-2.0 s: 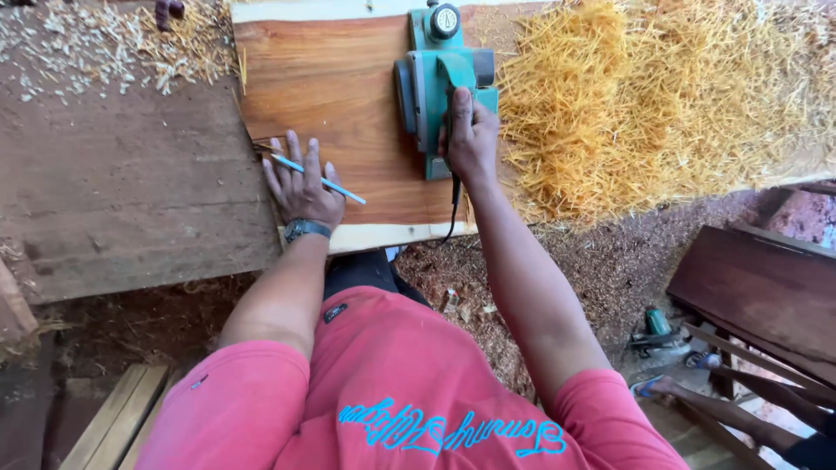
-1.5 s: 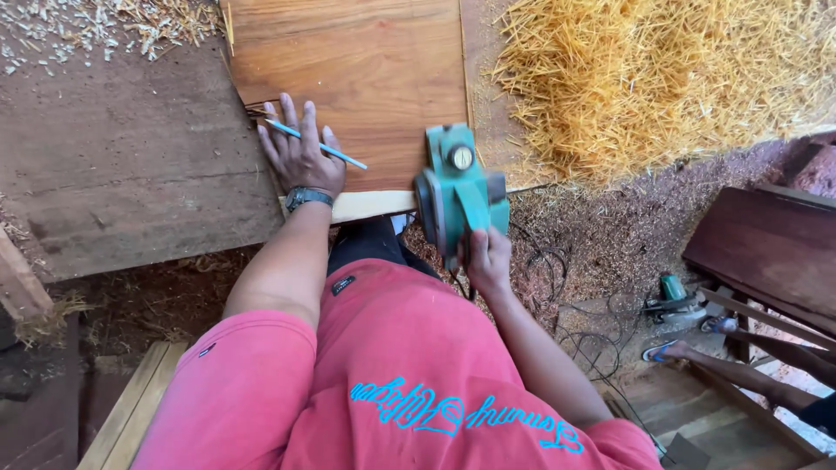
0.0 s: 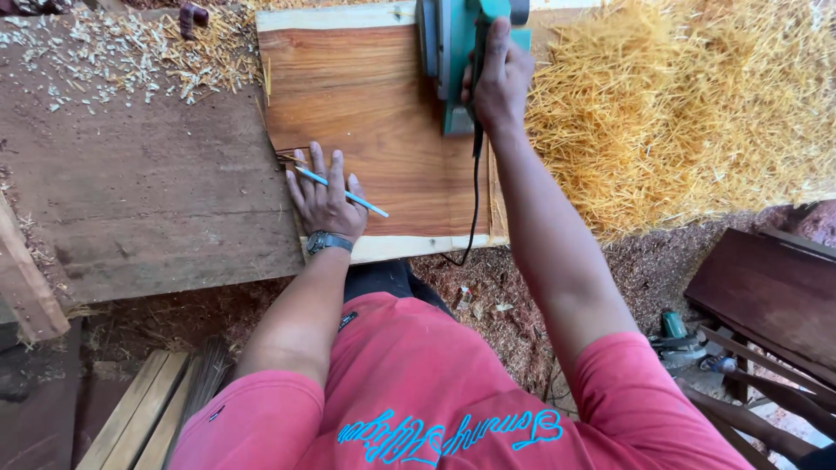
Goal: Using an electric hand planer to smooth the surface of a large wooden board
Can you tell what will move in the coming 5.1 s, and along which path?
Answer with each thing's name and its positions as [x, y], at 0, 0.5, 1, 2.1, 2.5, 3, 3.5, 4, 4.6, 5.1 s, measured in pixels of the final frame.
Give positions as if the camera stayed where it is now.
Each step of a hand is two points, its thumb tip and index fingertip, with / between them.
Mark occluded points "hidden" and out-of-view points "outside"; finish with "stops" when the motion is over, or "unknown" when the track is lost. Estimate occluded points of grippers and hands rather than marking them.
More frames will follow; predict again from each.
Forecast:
green electric hand planer: [470, 42] [478, 147] [481, 262] [540, 208] [481, 278] [478, 226] [494, 156] [528, 294] [472, 265] [465, 210]
right hand: [503, 23]/[471, 63] [499, 159]/[481, 193] [490, 305]/[477, 318] [556, 238]/[534, 262] [489, 318]/[481, 330] [479, 255]/[472, 280] [509, 168]/[490, 206] [541, 330]/[522, 344] [483, 306]/[474, 321] [477, 246]/[466, 267]

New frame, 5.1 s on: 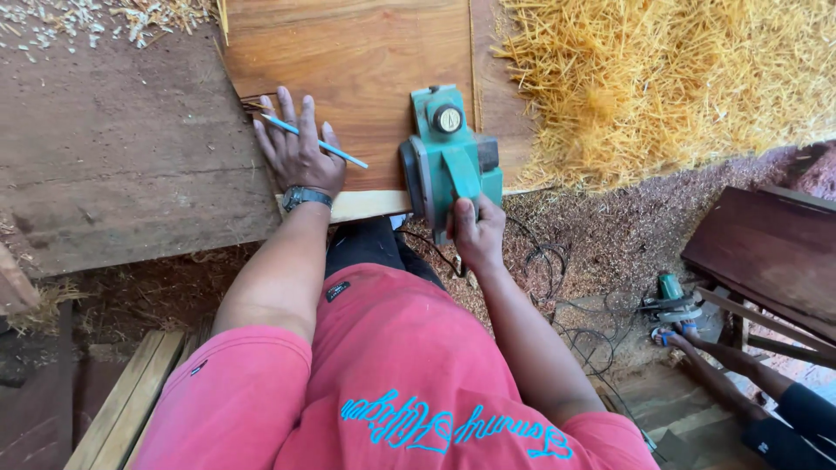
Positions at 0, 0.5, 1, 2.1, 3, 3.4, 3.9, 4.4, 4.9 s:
green electric hand planer: [449, 162] [439, 51] outside [525, 253] [461, 208] [456, 165] [453, 78] [439, 39] [455, 119]
right hand: [463, 199]/[454, 224] [456, 63]/[440, 100] outside [550, 285]/[530, 302] [477, 252]/[466, 267] [473, 203]/[464, 222] [476, 97]/[454, 126] [469, 3]/[454, 34] [480, 137]/[460, 171]

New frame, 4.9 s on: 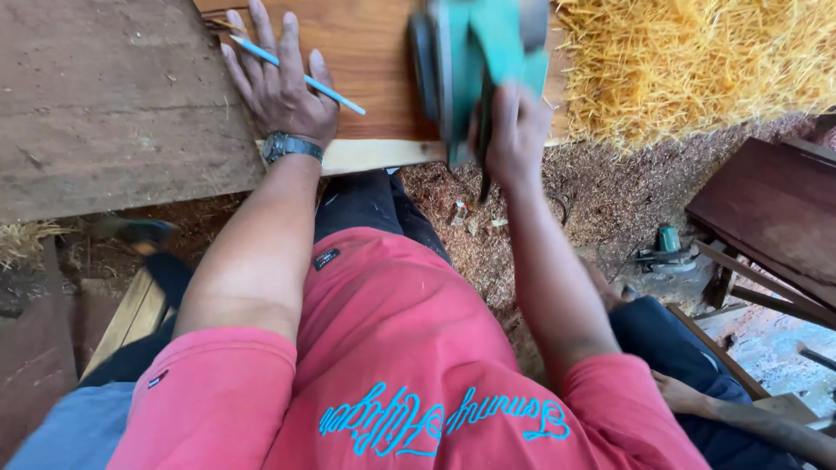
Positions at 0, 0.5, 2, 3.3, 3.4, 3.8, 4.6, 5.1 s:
green electric hand planer: [478, 59] [462, 178] [508, 156] [449, 23] [451, 31] [454, 180] [436, 102] [429, 0]
right hand: [509, 85]/[479, 125] [481, 240]/[462, 253] [536, 207]/[500, 225] outside/[466, 39] outside/[471, 45] [472, 238]/[458, 246] [457, 159]/[449, 180] outside/[457, 28]

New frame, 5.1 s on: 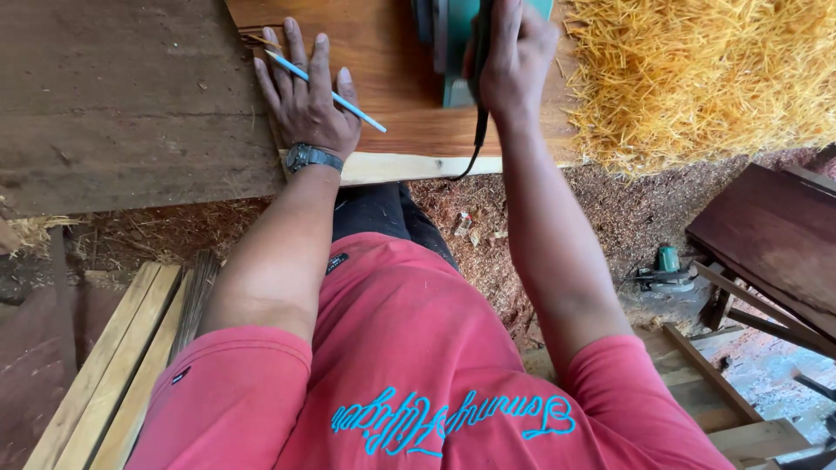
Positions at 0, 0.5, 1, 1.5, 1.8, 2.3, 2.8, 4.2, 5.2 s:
green electric hand planer: [464, 29] [495, 155] [493, 168] [500, 62] [483, 68] [458, 193] [451, 115] [611, 334] [557, 75]
light blue pencil: [325, 90] [323, 86] [321, 84] [321, 91] [321, 90] [324, 88] [321, 91] outside [378, 89]
heap of yellow wood shavings: [660, 81] [660, 81] [660, 81] [660, 81] [660, 81] [660, 81] [660, 81] outside hidden
left hand: [344, 71]/[323, 33] [341, 66]/[322, 30] [337, 65]/[320, 29] [338, 70]/[318, 34] [340, 71]/[317, 34] [341, 69]/[323, 34] [337, 67]/[324, 34] outside [405, 71]/[380, 29]
right hand: outside/[488, 55] [517, 202]/[487, 231] [511, 227]/[488, 240] [531, 69]/[494, 107] [531, 39]/[492, 89] [471, 255]/[466, 261] [469, 171]/[457, 192] [639, 391]/[604, 370] [570, 120]/[553, 154]

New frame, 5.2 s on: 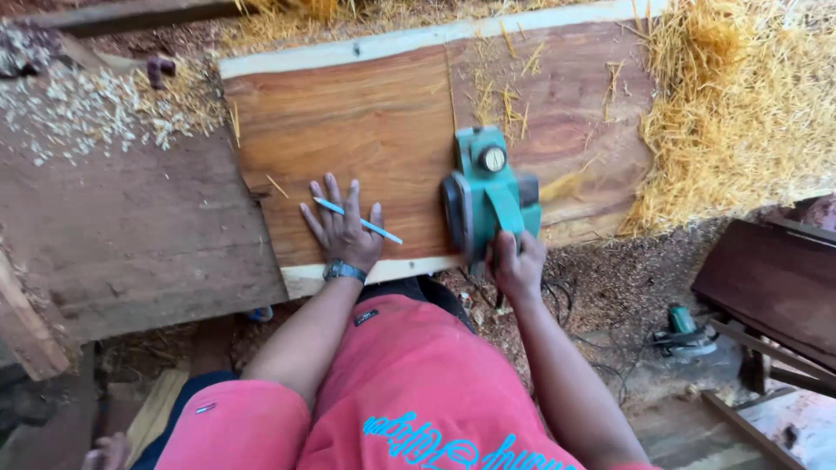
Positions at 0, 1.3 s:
green electric hand planer: [491, 198] [495, 234]
right hand: [507, 230]/[502, 255] [508, 266]/[496, 281]

